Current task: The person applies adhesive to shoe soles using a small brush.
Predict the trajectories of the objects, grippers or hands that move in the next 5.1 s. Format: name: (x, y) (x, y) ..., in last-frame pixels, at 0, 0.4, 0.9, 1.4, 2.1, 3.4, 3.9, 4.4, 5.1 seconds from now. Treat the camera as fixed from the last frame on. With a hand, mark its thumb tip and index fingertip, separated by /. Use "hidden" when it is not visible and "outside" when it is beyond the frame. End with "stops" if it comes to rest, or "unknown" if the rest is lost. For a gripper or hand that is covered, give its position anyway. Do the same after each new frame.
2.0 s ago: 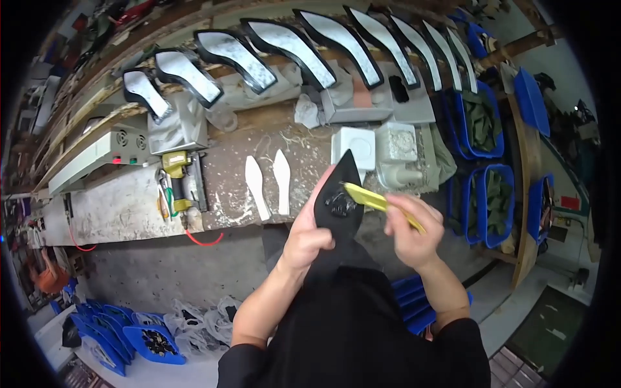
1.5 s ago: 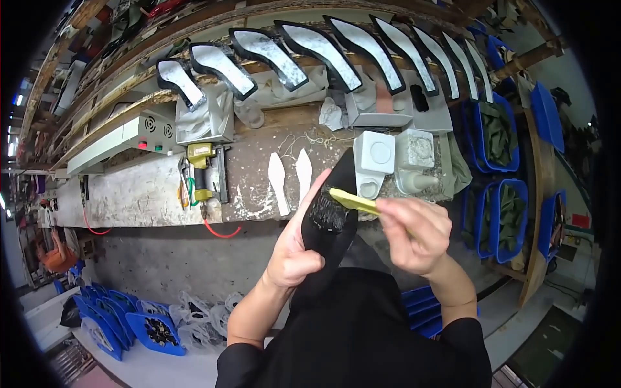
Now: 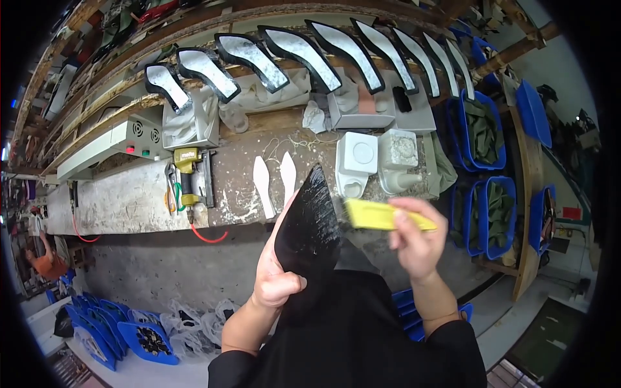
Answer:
yellow glue brush: (383, 216) (406, 202) (302, 251) (304, 238) (332, 234) (294, 298) (247, 332) (156, 324) (130, 295)
black pointed shoe sole: (309, 235) (311, 232) (313, 228) (310, 212) (299, 208) (248, 195) (202, 204) (160, 188) (129, 206)
right hand: (408, 221)/(401, 204) (425, 170)/(409, 160) (337, 265)/(323, 264) (337, 248)/(319, 245) (356, 252)/(347, 247) (340, 317)/(328, 324) (297, 365)/(285, 367) (172, 349)/(170, 354) (141, 307)/(130, 310)

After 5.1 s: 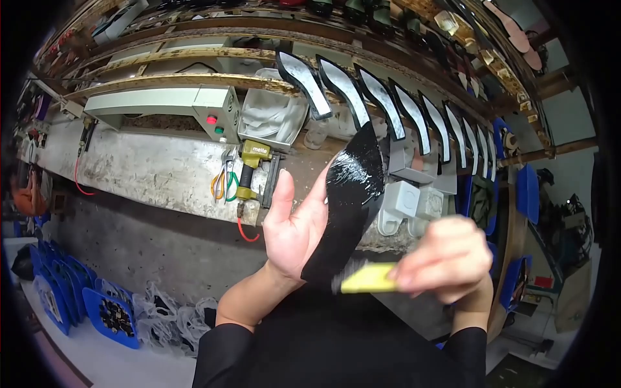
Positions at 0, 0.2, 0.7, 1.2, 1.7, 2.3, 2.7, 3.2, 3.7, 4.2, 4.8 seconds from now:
yellow glue brush: (374, 278) (369, 227) (362, 250) (378, 200) (380, 175) (376, 196) (377, 207) (363, 204) (409, 214) (390, 191) (297, 225)
black pointed shoe sole: (349, 202) (341, 199) (323, 214) (324, 216) (333, 215) (323, 214) (319, 213) (322, 206) (367, 214) (320, 216) (261, 133)
white sole insert: (346, 203) (346, 203) (346, 203) (346, 203) (346, 203) (346, 203) (346, 203) (347, 203) (384, 215) (325, 220) (265, 132)
left hand: (293, 173)/(351, 153) (279, 171)/(346, 151) (263, 199)/(314, 175) (278, 202)/(325, 184) (292, 193)/(332, 186) unknown
right hand: (406, 281)/(400, 285) (396, 220)/(389, 224) (388, 251)/(382, 255) (384, 207)/(379, 204) (393, 180)/(389, 171) (379, 201)/(374, 198) (381, 208)/(378, 201) (362, 207)/(363, 201) (416, 216)/(411, 206) (394, 157)/(388, 143) (329, 228)/(318, 220)

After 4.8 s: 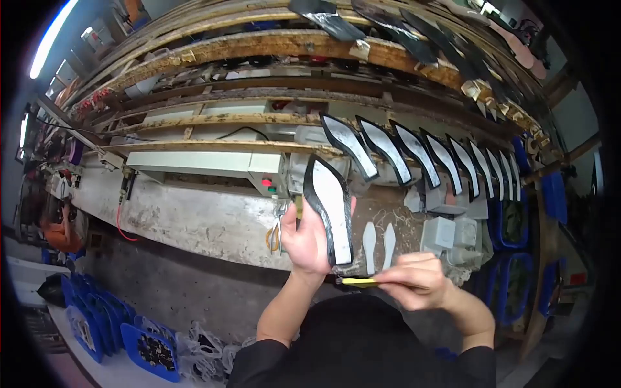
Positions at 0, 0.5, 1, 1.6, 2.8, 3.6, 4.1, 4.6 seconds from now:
yellow glue brush: (367, 281) (425, 252) (466, 266) (443, 263) stops
black pointed shoe sole: (327, 208) (309, 141) (315, 145) stops
white sole insert: (331, 208) (313, 141) (316, 146) stops
stack of black soles: hidden hidden hidden hidden (560, 143) (547, 125) (538, 112) (525, 96)
left hand: (296, 204)/(319, 173) (312, 135)/(300, 123) (273, 169)/(251, 150) (390, 274)/(384, 260) (385, 264)/(381, 256) (389, 274)/(385, 267) unknown
right hand: (389, 280)/(383, 276) (428, 254)/(426, 247) (466, 268)/(466, 263) (440, 263)/(441, 265) (564, 147)/(566, 146) (551, 139)/(553, 130) unknown

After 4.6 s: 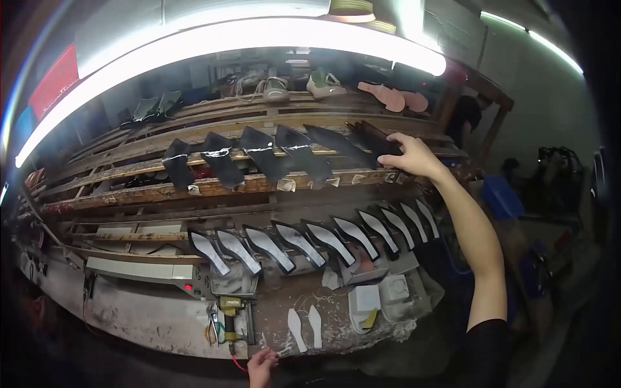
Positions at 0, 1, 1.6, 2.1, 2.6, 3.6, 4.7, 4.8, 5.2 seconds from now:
stack of black soles: (378, 143) (307, 143) (262, 138) (221, 144) (173, 152) (317, 322) (399, 317) (399, 319) (387, 322)
left hand: (275, 357)/(272, 348) (215, 350)/(216, 343) (214, 346)/(216, 339) (203, 351)/(205, 344) (199, 347)/(202, 340) (333, 354)/(329, 323) (412, 353)/(392, 315) (412, 352)/(391, 315) (399, 352)/(377, 321)
right hand: (386, 160)/(394, 143) (311, 162)/(331, 134) (268, 157)/(297, 132) (223, 159)/(251, 127) (171, 169)/(200, 129) (347, 359)/(377, 312) (396, 342)/(406, 299) (392, 343)/(405, 300) (385, 342)/(391, 304)

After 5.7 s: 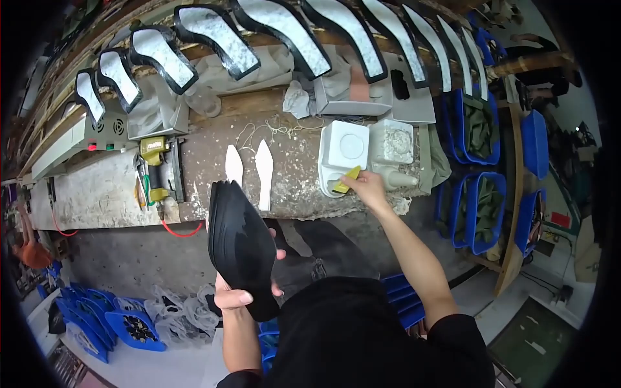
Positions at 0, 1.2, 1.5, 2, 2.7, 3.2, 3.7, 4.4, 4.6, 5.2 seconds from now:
yellow glue brush: (346, 179) (349, 197) (346, 187) (395, 200) (194, 324) (159, 333) (178, 314) (234, 357) (231, 373) (142, 332)
stack of black soles: (243, 247) (244, 242) (242, 242) (242, 224) (199, 264) (161, 280) (161, 299) (170, 277) (162, 283) (137, 289)
left hand: (248, 294)/(239, 223) (253, 278)/(246, 220) (243, 271)/(241, 215) (237, 263)/(233, 201) (202, 340)/(214, 237) (177, 346)/(155, 252) (172, 355)/(149, 254) (185, 344)/(162, 252) (181, 351)/(155, 254) (138, 340)/(124, 221)
right hand: (347, 182)/(349, 177) (354, 195)/(349, 190) (351, 190)/(347, 183) (404, 201)/(397, 190) (280, 344)/(240, 358) (233, 355)/(173, 366) (243, 286)/(206, 243) (244, 328)/(219, 307) (267, 376)/(233, 371) (192, 354)/(152, 361)

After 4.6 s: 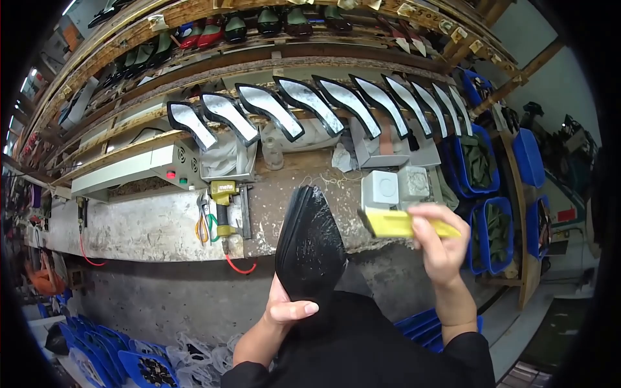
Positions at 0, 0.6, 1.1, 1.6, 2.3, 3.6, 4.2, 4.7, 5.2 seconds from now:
yellow glue brush: (403, 225) (319, 265) (321, 302) (333, 289) (307, 273) (277, 254) (305, 196) (281, 245) (307, 210)
stack of black soles: (310, 250) (306, 245) (296, 230) (282, 224) (286, 244) (266, 237) (256, 236) (262, 237) (265, 225)
left hand: (312, 311)/(305, 232) (299, 286)/(286, 209) (274, 229)/(272, 191) (247, 208)/(265, 184) (250, 229)/(271, 195) (233, 239)/(251, 210) (226, 246)/(253, 211) (236, 243)/(247, 219) (247, 228)/(260, 213)
right hand: (407, 243)/(400, 231) (352, 273)/(337, 273) (361, 300)/(347, 302) (364, 316)/(354, 318) (320, 275)/(305, 275) (290, 255)/(278, 253) (309, 195)/(303, 185) (290, 245)/(282, 242) (309, 210)/(307, 205)

